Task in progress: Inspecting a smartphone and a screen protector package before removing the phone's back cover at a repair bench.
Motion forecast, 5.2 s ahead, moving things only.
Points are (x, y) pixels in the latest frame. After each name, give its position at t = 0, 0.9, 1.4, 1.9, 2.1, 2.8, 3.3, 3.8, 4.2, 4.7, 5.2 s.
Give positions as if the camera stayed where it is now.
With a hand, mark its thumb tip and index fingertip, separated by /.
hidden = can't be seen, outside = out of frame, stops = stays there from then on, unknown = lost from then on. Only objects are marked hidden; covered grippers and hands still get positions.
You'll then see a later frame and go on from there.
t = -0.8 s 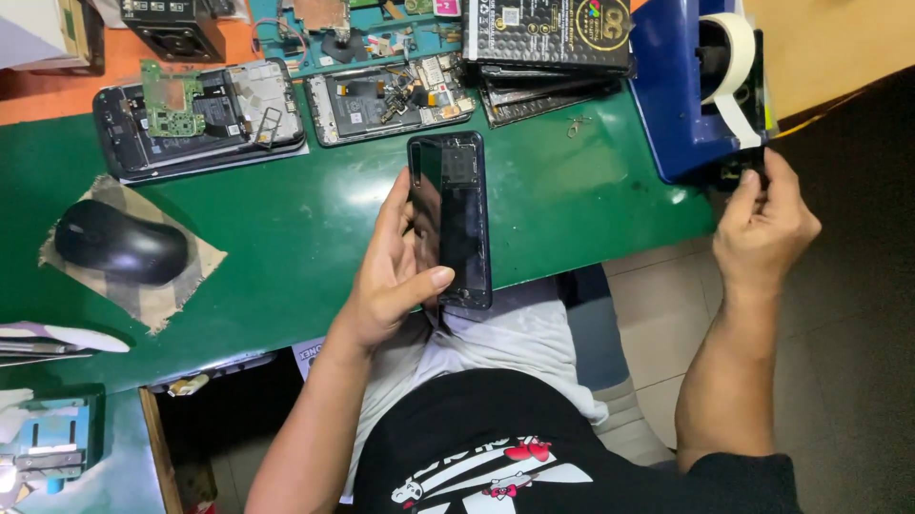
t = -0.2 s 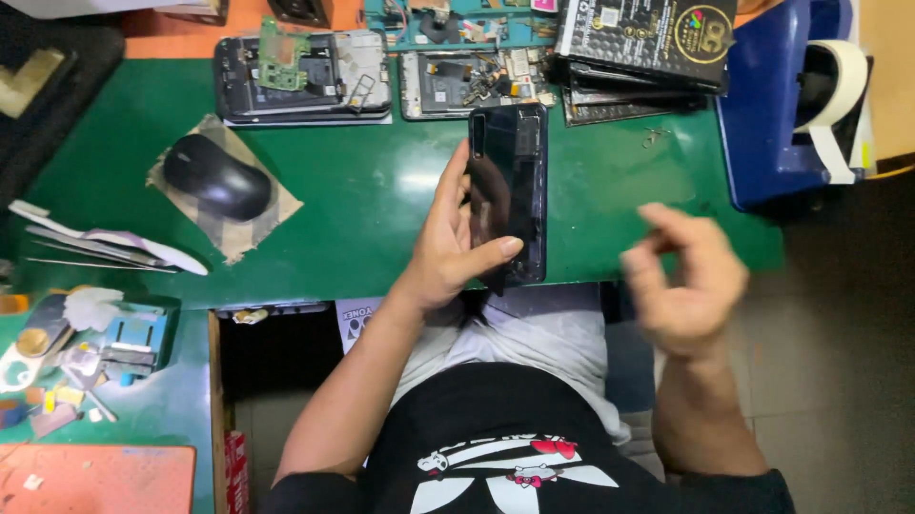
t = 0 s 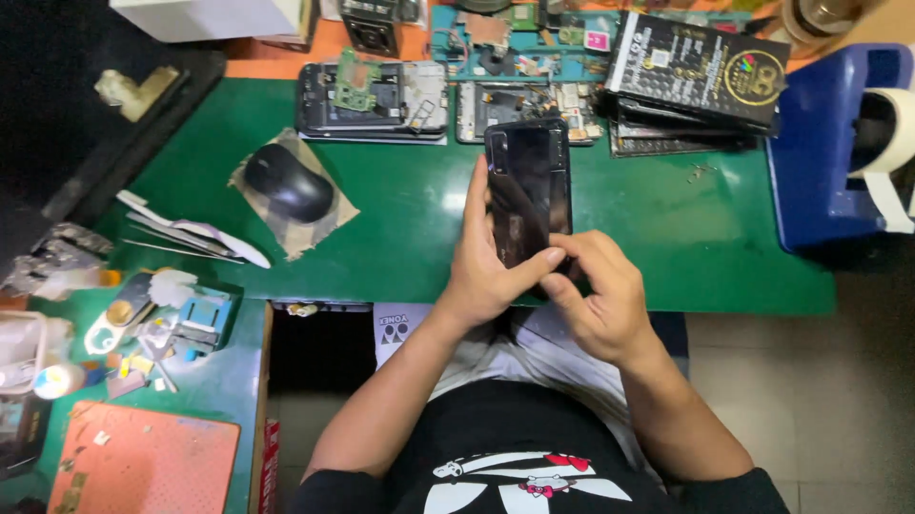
dark blue smartphone body: (533, 200) (560, 242) (542, 225) (451, 204) (455, 205) (502, 231) (488, 226) (483, 227) (471, 224) (509, 211) (518, 225)
black phone back cover: (518, 211) (602, 247) (607, 265) (719, 246) (662, 203) (651, 205) (651, 205) (651, 205) (651, 205) (658, 208) (667, 205)
left hand: (545, 250)/(474, 156) (553, 296)/(560, 217) (528, 262)/(519, 202) (431, 218)/(443, 174) (430, 215)/(451, 172) (456, 248)/(482, 200) (446, 236)/(475, 195) (444, 241)/(467, 194) (456, 243)/(467, 192) (509, 256)/(498, 167) (523, 269)/(527, 169)
right hand: (551, 271)/(547, 244) (580, 244)/(597, 215) (591, 243)/(617, 229) (705, 224)/(719, 228) (581, 236)/(616, 200) (593, 237)/(631, 188) (617, 229)/(654, 188) (625, 223)/(665, 191) (660, 217)/(681, 195) (640, 227)/(660, 198) (638, 221)/(661, 201)

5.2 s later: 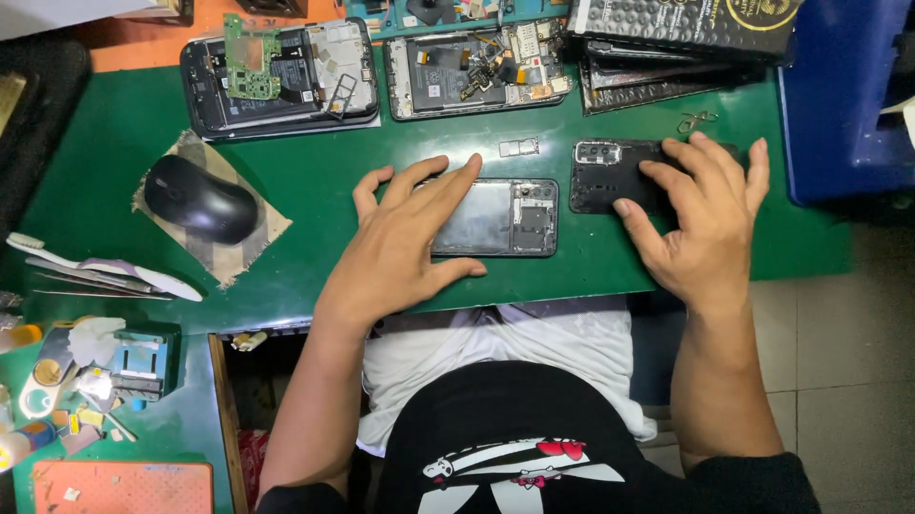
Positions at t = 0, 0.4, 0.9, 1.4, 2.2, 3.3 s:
dark blue smartphone body: (479, 218) (474, 239) stops
black phone back cover: (652, 177) (651, 179) (637, 174) (632, 173) (561, 170) (475, 155)
small SIM card tray: (519, 146) (519, 146) (519, 146) (523, 150) (479, 224) (491, 149)
left hand: (486, 275)/(473, 162) (487, 271)/(467, 176) (479, 278)/(471, 189) (510, 150)/(508, 146) (465, 236)/(461, 228) (459, 282)/(461, 237)
right hand: (619, 199)/(646, 171) (619, 198)/(645, 170) (607, 200)/(626, 167) (628, 234)/(646, 204) (568, 230)/(573, 200) (532, 265)/(545, 199)

